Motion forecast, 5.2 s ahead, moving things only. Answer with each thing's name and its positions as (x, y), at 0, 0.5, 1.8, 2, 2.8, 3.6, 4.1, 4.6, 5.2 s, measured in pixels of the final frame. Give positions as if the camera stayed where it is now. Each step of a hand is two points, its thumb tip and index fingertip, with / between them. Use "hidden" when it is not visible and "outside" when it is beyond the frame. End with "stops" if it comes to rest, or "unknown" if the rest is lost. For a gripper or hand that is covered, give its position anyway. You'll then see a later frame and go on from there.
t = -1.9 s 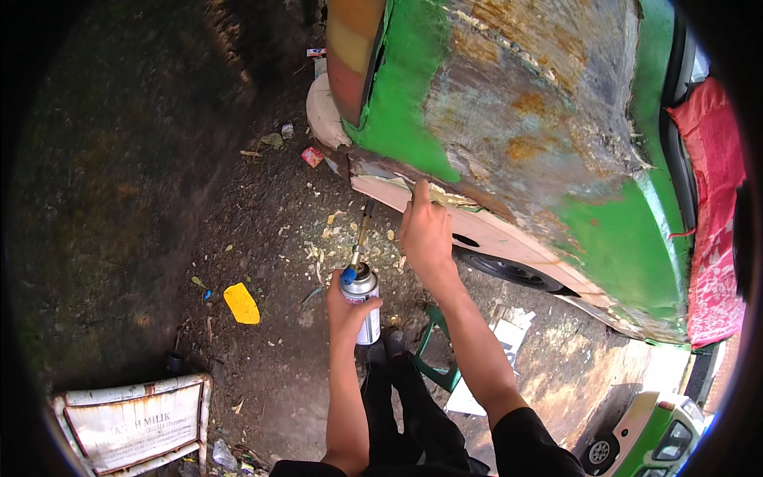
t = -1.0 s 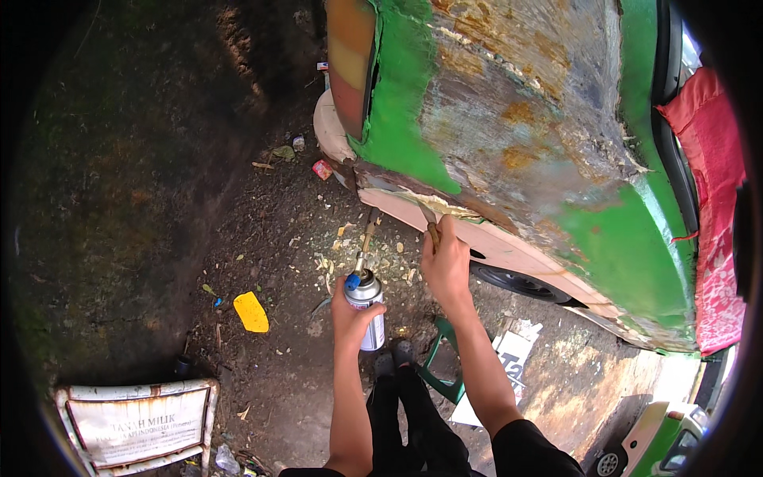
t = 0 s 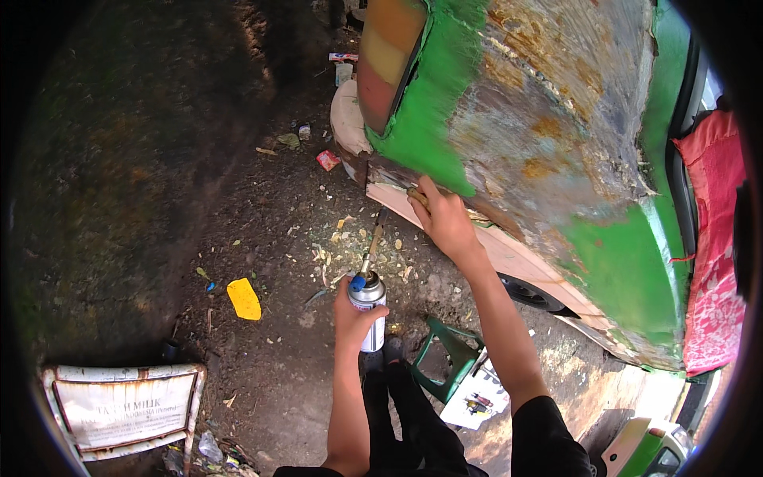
gas canister with blowtorch head: (368, 299) (354, 305) (360, 306) (359, 306) (361, 304) (370, 301) (379, 287) (384, 285) (386, 284)
wooden-handled scraper knife: (416, 196) (426, 201) (415, 191) (420, 194) (434, 202) (430, 205) (448, 221) (445, 222) (441, 218)
left hand: (386, 308)/(366, 284) (372, 312)/(351, 291) (379, 315)/(358, 294) (377, 314)/(357, 293) (379, 313)/(359, 292) (388, 311)/(368, 289) (392, 300)/(379, 274) (397, 297)/(386, 271) (399, 296)/(387, 270)
right hand: (414, 202)/(423, 193) (431, 217)/(435, 208) (422, 204)/(426, 198) (425, 206)/(429, 200) (434, 212)/(440, 206) (429, 214)/(435, 205) (447, 228)/(455, 220) (445, 230)/(456, 225) (442, 226)/(452, 218)

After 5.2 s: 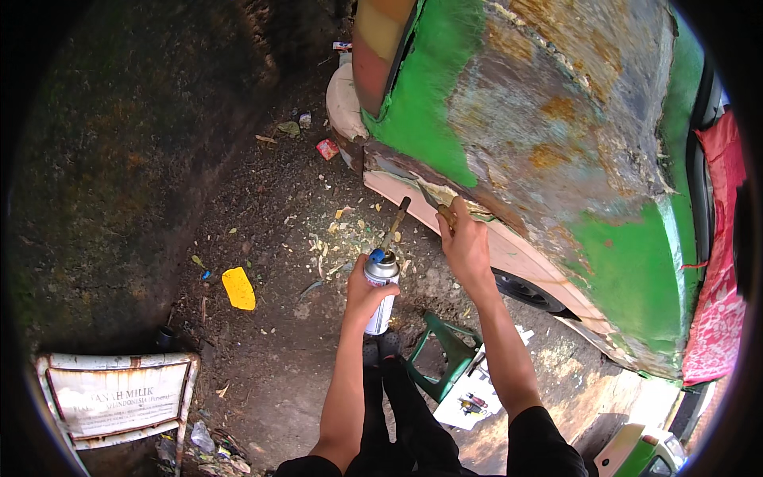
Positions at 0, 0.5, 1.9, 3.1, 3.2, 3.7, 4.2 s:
wooden-handled scraper knife: (441, 209) (438, 207) (445, 219) (437, 201) (435, 201) (440, 212) (413, 205)
left hand: (394, 290)/(382, 262) (388, 284)/(377, 257) (384, 296)/(367, 272) (397, 287)/(382, 265) (396, 286)/(381, 264) (386, 287)/(370, 266) (382, 288)/(366, 268)
right hand: (442, 217)/(453, 210) (438, 216)/(450, 209) (444, 228)/(457, 224) (436, 212)/(445, 201) (434, 211)/(442, 200) (438, 220)/(447, 213) (414, 215)/(420, 211)

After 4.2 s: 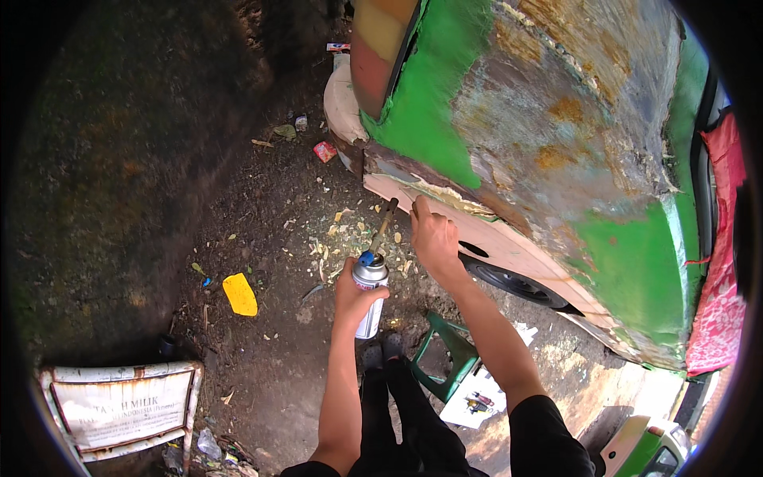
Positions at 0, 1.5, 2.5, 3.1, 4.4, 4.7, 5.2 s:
gas canister with blowtorch head: (370, 279) (350, 304) (362, 310) (360, 307) (348, 267) (342, 254) (347, 255)
wooden-handled scraper knife: (414, 205) (421, 209) (417, 212) (433, 223) (417, 220) (418, 208) (418, 205)
left hand: (386, 289)/(368, 270) (369, 316)/(345, 292) (380, 320)/(356, 296) (380, 319)/(354, 295) (361, 282)/(348, 255) (355, 268)/(342, 247) (360, 267)/(347, 249)
right hand: (415, 215)/(421, 211) (424, 221)/(432, 215) (419, 223)/(427, 219) (432, 235)/(439, 228) (425, 225)/(428, 228) (424, 215)/(432, 223) (418, 213)/(433, 218)

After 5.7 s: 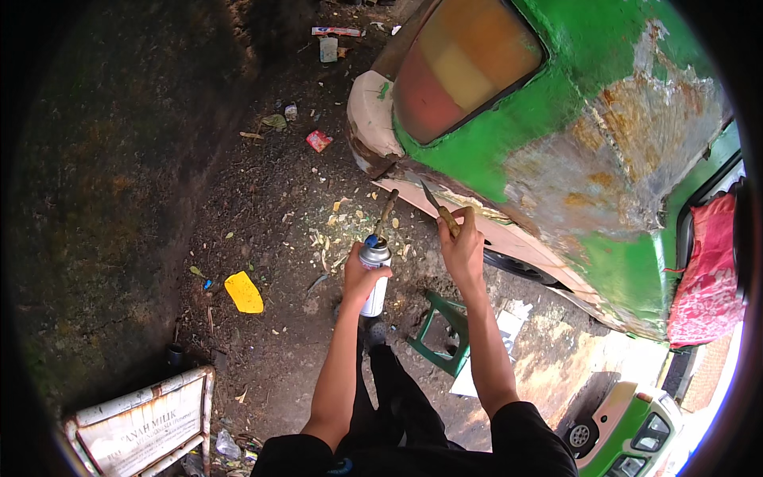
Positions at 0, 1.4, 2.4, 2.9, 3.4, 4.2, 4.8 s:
gas canister with blowtorch head: (374, 260) (387, 262) (340, 276) (349, 277) (387, 277) (396, 268) (396, 265)
wooden-handled scraper knife: (441, 210) (444, 206) (419, 199) (423, 212) (452, 216) stops
left hand: (389, 272)/(376, 251) (399, 275)/(388, 252) (357, 281)/(334, 265) (369, 285)/(346, 268) (401, 288)/(386, 265) (412, 278)/(396, 259) (411, 276)/(396, 258)
right hand: (444, 219)/(456, 216) (443, 216)/(455, 207) (419, 210)/(427, 200) (423, 223)/(434, 215) (452, 226)/(464, 221) stops

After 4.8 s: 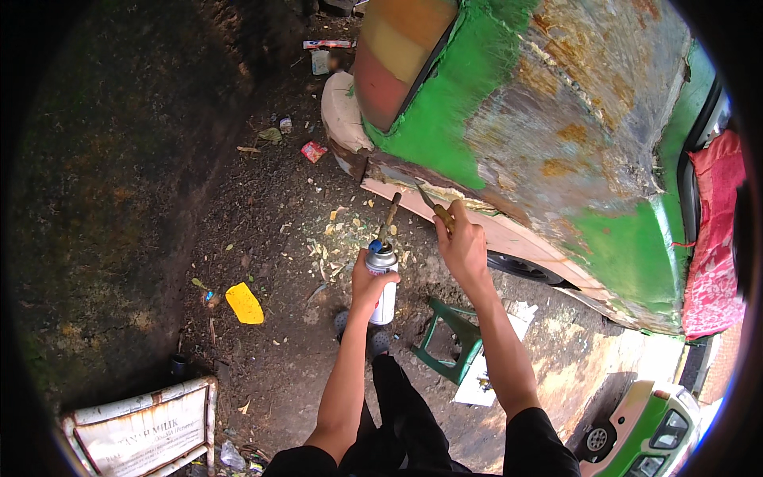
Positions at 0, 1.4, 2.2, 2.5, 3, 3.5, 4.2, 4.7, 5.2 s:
gas canister with blowtorch head: (381, 266) (376, 262) (386, 266) (391, 268) (387, 268) (358, 281) (342, 285) (348, 287) (346, 292)
wooden-handled scraper knife: (438, 209) (436, 209) (442, 209) (445, 211) (436, 208) (417, 200) (402, 208) (394, 200) (407, 201)
left hand: (398, 277)/(381, 259) (391, 270)/(379, 248) (399, 275)/(387, 252) (403, 278)/(391, 254) (400, 280)/(386, 254) (375, 291)/(357, 270) (359, 290)/(342, 271) (365, 299)/(347, 276) (362, 302)/(344, 279)
right hand: (439, 219)/(451, 213) (438, 219)/(450, 212) (443, 218)/(455, 209) (447, 220)/(459, 211) (438, 216)/(448, 207) (425, 214)/(428, 198) (403, 217)/(411, 209) (397, 212)/(408, 207) (409, 215)/(418, 209)

